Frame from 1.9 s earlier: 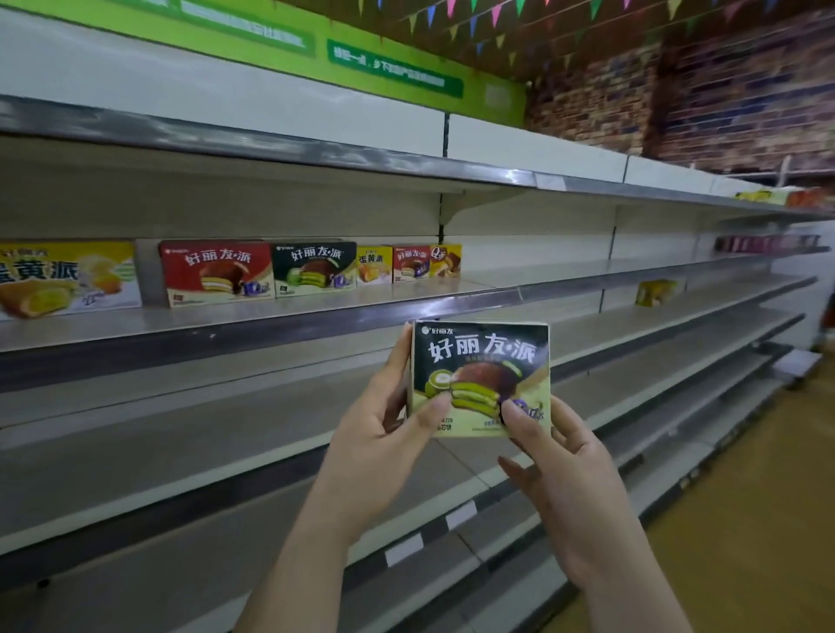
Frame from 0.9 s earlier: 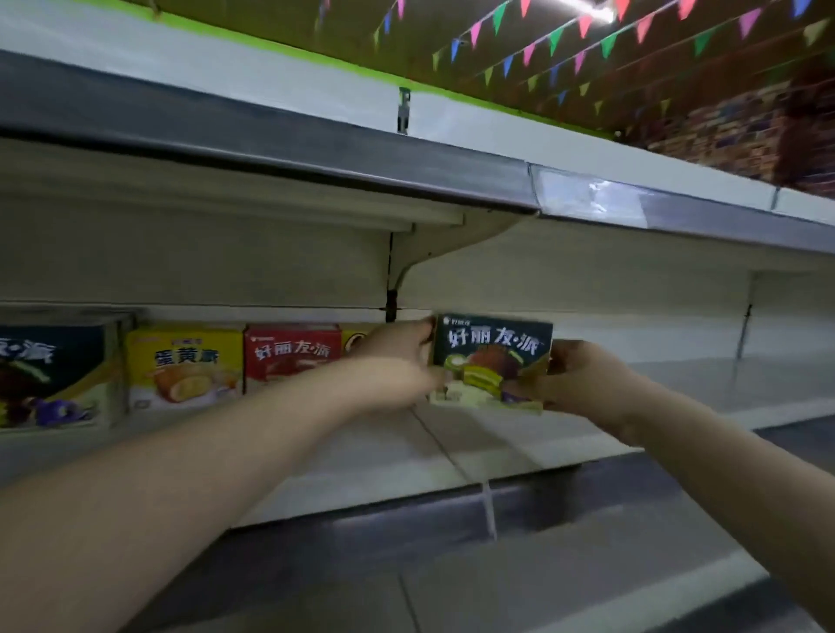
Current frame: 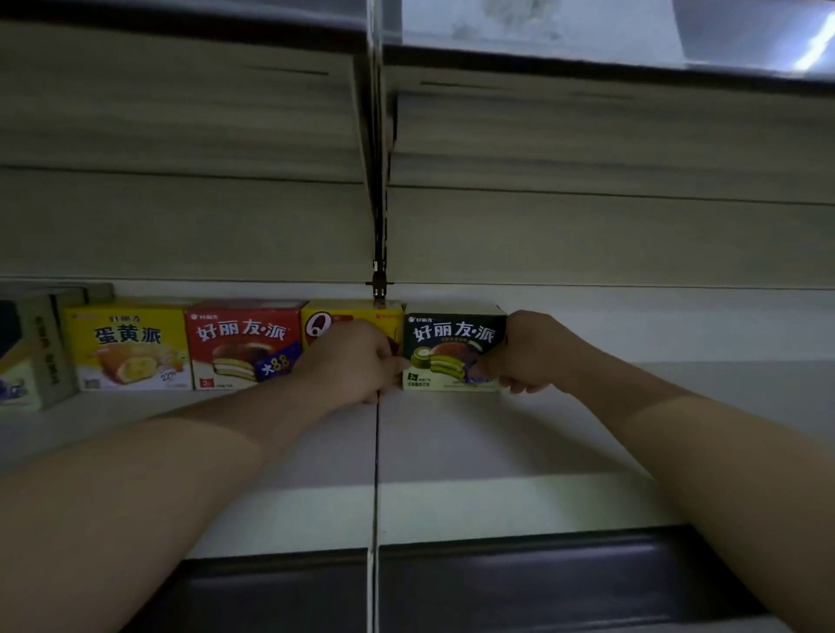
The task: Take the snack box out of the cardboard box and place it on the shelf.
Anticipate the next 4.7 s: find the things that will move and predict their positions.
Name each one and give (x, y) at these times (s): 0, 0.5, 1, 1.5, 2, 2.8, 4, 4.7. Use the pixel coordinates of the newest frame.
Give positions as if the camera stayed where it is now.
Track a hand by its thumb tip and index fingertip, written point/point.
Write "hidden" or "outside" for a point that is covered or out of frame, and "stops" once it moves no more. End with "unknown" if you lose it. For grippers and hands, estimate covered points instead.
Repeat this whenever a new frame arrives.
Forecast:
small dark green matcha pie box: (453, 350) (452, 344) (454, 345) (422, 322) hidden hidden hidden hidden
left hand: (409, 354)/(389, 379) (421, 363)/(420, 359) (410, 363)/(420, 354) (89, 364)/(113, 367) unknown
right hand: (470, 375)/(483, 368) (470, 352)/(495, 377) (499, 366)/(516, 372) (194, 382)/(224, 389) unknown

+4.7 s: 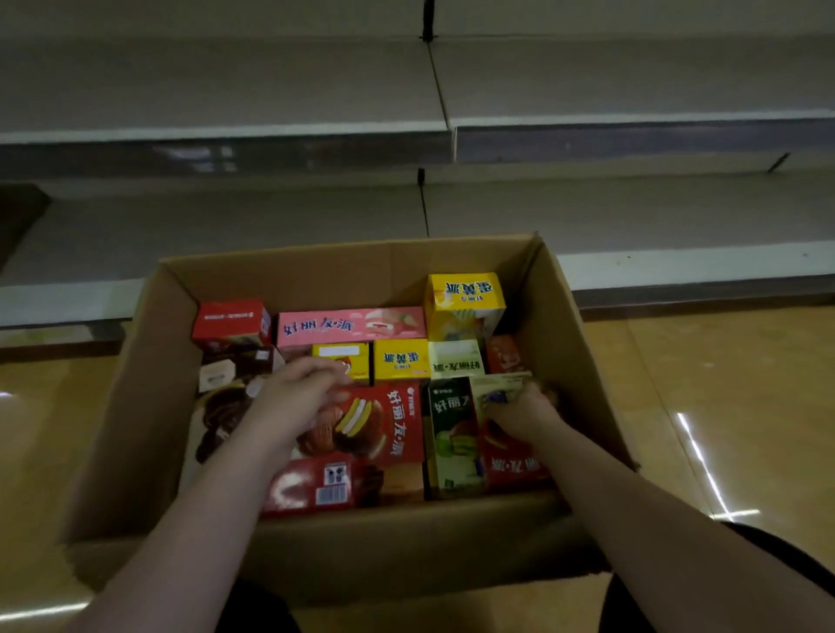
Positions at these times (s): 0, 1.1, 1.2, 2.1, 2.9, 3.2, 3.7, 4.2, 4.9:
large red choco pie box: (509, 431) (462, 434) (462, 434) (342, 369) (290, 378) (285, 382) (289, 373) (298, 344) (238, 265)
small yellow custard pie box: (401, 359) (401, 359) (401, 359) (401, 359) (392, 359) (391, 361) (389, 357) (432, 306) (457, 238)
left hand: (338, 365)/(349, 363) (353, 403)/(360, 403) (346, 403)/(355, 403) (329, 377)/(319, 383) (278, 380)/(265, 389) (272, 388)/(260, 393) (277, 376)/(267, 386) (300, 361)/(288, 363) (257, 289)/(225, 287)
right hand: (486, 402)/(520, 386) (443, 418)/(476, 399) (432, 429)/(469, 406) (388, 335)/(388, 356) (402, 392)/(402, 326) (403, 377)/(402, 320) (398, 368)/(400, 318) (441, 315)/(440, 312) (447, 251)/(467, 255)

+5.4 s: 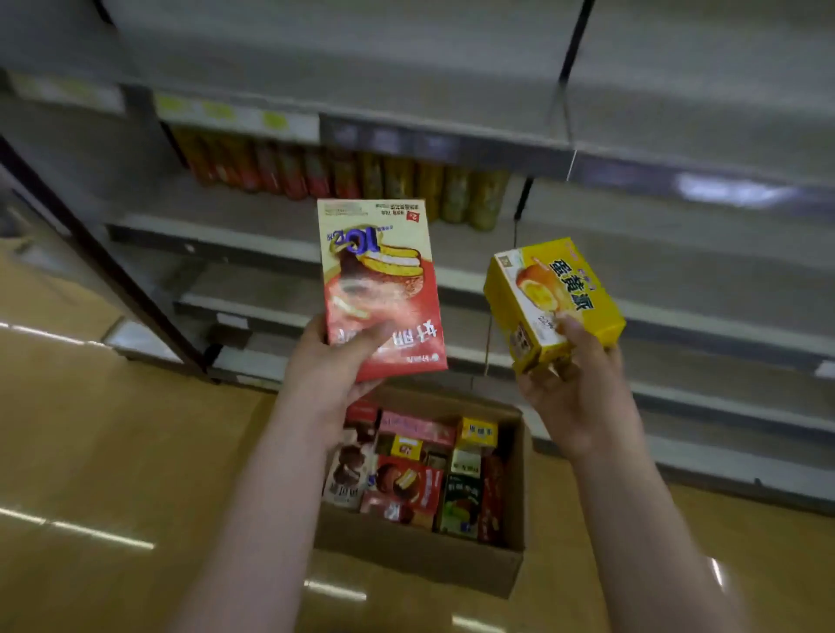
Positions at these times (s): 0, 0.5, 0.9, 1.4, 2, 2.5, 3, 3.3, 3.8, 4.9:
large red choco pie box: (381, 287) outside outside outside outside outside outside outside outside outside
small yellow custard pie box: (553, 303) outside outside outside outside outside outside stops
left hand: (393, 327)/(368, 311) outside outside outside outside outside outside outside outside outside
right hand: (556, 322)/(568, 311) (635, 26)/(592, 29) outside unknown

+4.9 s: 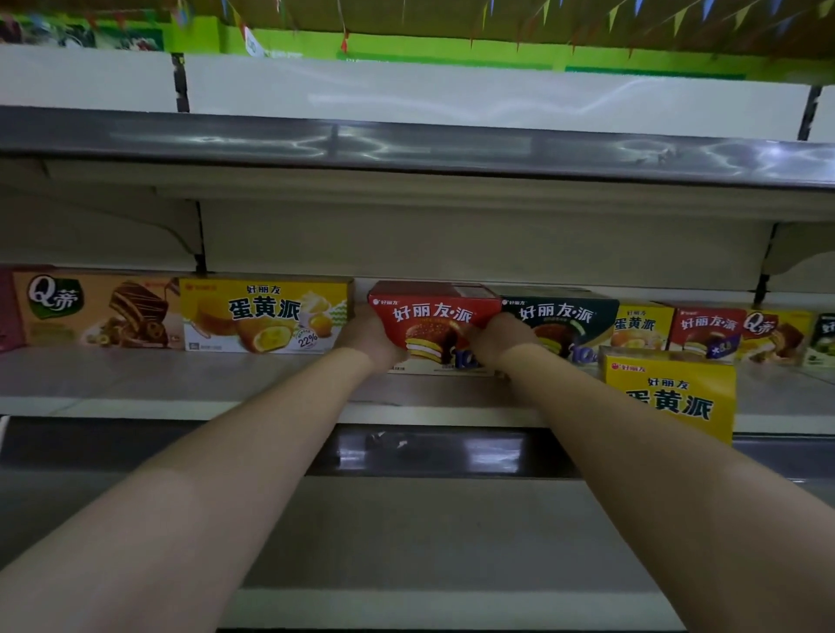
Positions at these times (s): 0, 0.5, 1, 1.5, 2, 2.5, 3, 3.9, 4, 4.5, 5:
small yellow custard pie box: (671, 395) (671, 395) (671, 395) (686, 380) (712, 355) (731, 360) (702, 353) (669, 347) (670, 347) hidden hidden
left hand: (411, 352)/(394, 317) (404, 348)/(387, 321) (554, 276)/(506, 224) (661, 351)/(658, 381) (649, 381)/(613, 334) (690, 373)/(687, 360) (671, 352)/(670, 303) (639, 349)/(649, 294) (639, 334)/(645, 279) (289, 548)/(287, 508) unknown
right hand: (463, 324)/(483, 337) (468, 316)/(504, 325) (542, 259)/(539, 281) (682, 350)/(686, 357) (727, 362)/(744, 305) (713, 356)/(743, 319) (704, 351)/(713, 359) (682, 340)/(707, 311) (687, 324)/(710, 297) (346, 470)/(371, 438) outside

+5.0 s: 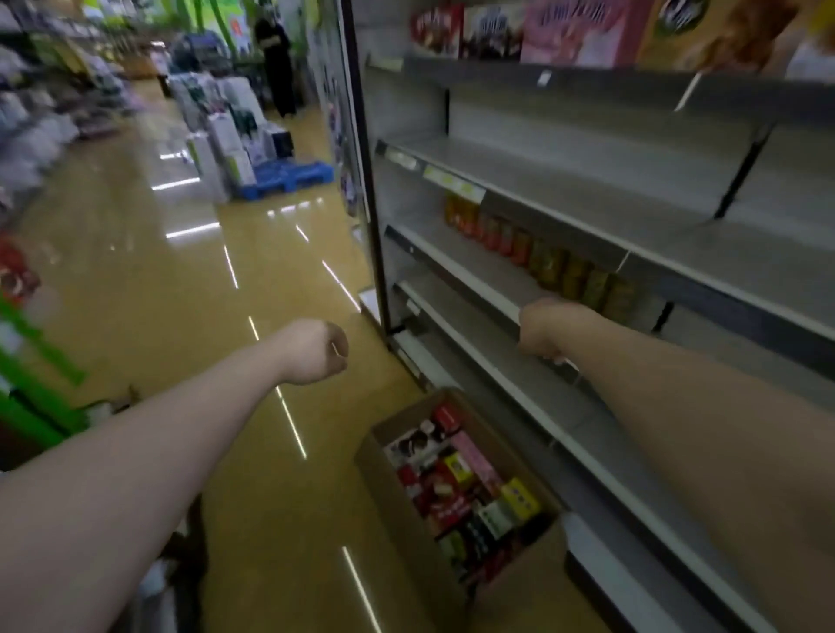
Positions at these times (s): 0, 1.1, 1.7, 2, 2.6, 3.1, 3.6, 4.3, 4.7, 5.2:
small red choco pie box: (446, 514) (446, 514) (446, 514) (446, 514) (413, 497) (423, 491) (451, 491) (467, 456) stops
left hand: (346, 360)/(346, 353) (375, 390)/(378, 395) (397, 459)/(398, 462) (418, 457)/(422, 460) (433, 451)/(437, 453) (430, 454)/(435, 454) (429, 438)/(430, 438) (439, 444)/(440, 438) stops
right hand: (517, 340)/(528, 335) (454, 432)/(454, 442) (421, 500)/(418, 500) (433, 500)/(435, 496) (410, 493)/(425, 474) (415, 483)/(423, 467) (435, 473)/(456, 471) (484, 471)/(502, 476) (500, 503)/(529, 489) (513, 503)/(529, 488)

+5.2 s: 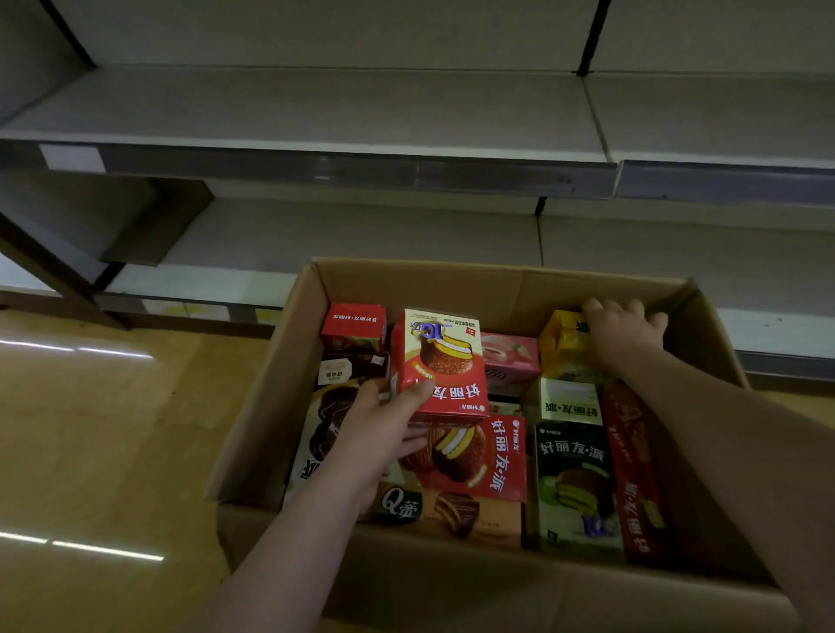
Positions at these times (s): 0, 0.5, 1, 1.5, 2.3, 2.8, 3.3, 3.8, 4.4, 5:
small red choco pie box: (441, 364) (435, 350) (429, 319) (455, 312) hidden hidden hidden hidden hidden hidden
long yellow custard pie box: (569, 345) (597, 324) (587, 316) (574, 306) outside hidden hidden hidden hidden hidden
left hand: (436, 380)/(405, 376) (427, 367)/(402, 368) (422, 348)/(415, 350) (436, 349)/(424, 335) unknown
right hand: (593, 349)/(588, 308) (612, 331)/(611, 274) unknown

